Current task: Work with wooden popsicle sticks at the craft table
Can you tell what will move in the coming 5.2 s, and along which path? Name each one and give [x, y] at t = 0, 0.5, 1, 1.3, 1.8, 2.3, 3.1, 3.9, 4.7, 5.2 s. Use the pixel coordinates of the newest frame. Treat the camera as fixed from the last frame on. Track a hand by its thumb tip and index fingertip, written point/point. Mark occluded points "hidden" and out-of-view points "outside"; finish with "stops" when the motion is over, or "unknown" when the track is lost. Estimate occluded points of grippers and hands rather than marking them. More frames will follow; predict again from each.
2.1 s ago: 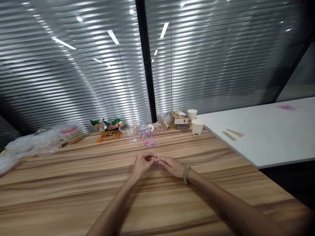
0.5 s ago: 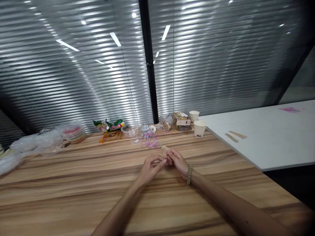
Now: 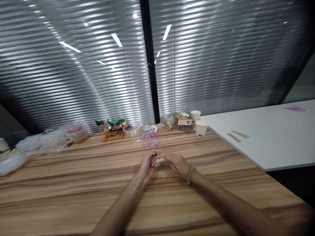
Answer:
banded bundle of wooden popsicle sticks: [160, 161] [161, 156] [161, 158] [161, 157] [166, 157] [173, 154] [168, 154] [169, 155] [161, 157] [163, 155]
left hand: [157, 150]/[157, 155] [154, 147]/[155, 146] [161, 153]/[162, 145] [153, 147]/[154, 145] [165, 157]/[164, 157] [148, 156]/[146, 159] [164, 158]/[161, 156] [159, 153]/[159, 159] [162, 159]/[160, 150] [166, 159]/[167, 159]
right hand: [165, 160]/[164, 164] [168, 157]/[166, 158] [167, 158]/[164, 158] [168, 158]/[165, 160] [164, 158]/[162, 160] [171, 147]/[170, 154] [162, 160]/[163, 162] [163, 158]/[165, 159] [163, 159]/[159, 163] [164, 154]/[165, 161]

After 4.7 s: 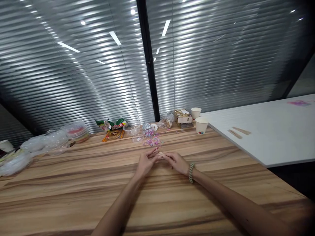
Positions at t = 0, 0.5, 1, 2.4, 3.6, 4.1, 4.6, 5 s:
banded bundle of wooden popsicle sticks: [161, 155] [161, 154] [162, 152] [162, 152] [44, 181] stops
pair of wooden popsicle sticks: [238, 132] [238, 132] [238, 132] [238, 132] [242, 130] [235, 134] [232, 134] [214, 141]
left hand: [162, 157]/[160, 148] [166, 157]/[167, 157] [160, 151]/[161, 160] [155, 149]/[155, 146] unknown
right hand: [163, 157]/[159, 161] [164, 152]/[165, 159] [164, 152]/[164, 157] [167, 154]/[164, 155] [220, 131]/[221, 129] [234, 134]/[236, 133] [232, 134]/[229, 135] [232, 141]/[225, 139]

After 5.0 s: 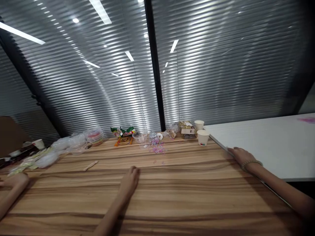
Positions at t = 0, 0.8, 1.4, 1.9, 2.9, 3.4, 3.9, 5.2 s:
pair of wooden popsicle sticks: [214, 152] [168, 164] [176, 160] [174, 159] [174, 161] [169, 160] [171, 160] [173, 160]
left hand: [137, 173]/[140, 170] [155, 158]/[155, 159] [167, 160]/[165, 160] [175, 167]/[174, 167] [174, 165]/[172, 164] [170, 160]/[169, 160] [173, 162]/[172, 162] [172, 162]/[171, 161]
right hand: [233, 154]/[227, 152] [173, 165]/[169, 164] [174, 156]/[174, 158] [173, 159]/[173, 159] [176, 155]/[173, 158] [171, 161]/[168, 159] [173, 161]/[170, 160] [171, 162]/[171, 164]

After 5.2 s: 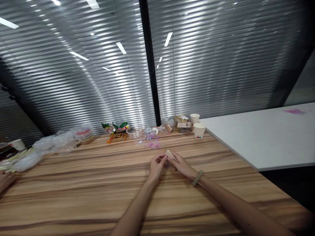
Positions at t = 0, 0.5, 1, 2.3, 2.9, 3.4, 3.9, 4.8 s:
left hand: [168, 157]/[168, 156] [169, 157]/[169, 158] [171, 159]/[172, 162] [169, 157]/[168, 154] [170, 158]/[169, 155] [171, 159]/[171, 158] [169, 158]/[168, 155] [168, 158]/[167, 155]
right hand: [167, 157]/[167, 159] [168, 155]/[169, 157] [169, 154]/[169, 157] [167, 157]/[167, 162] [167, 158]/[166, 162] [167, 159]/[166, 162] [167, 159]/[166, 163] [168, 160]/[169, 167]

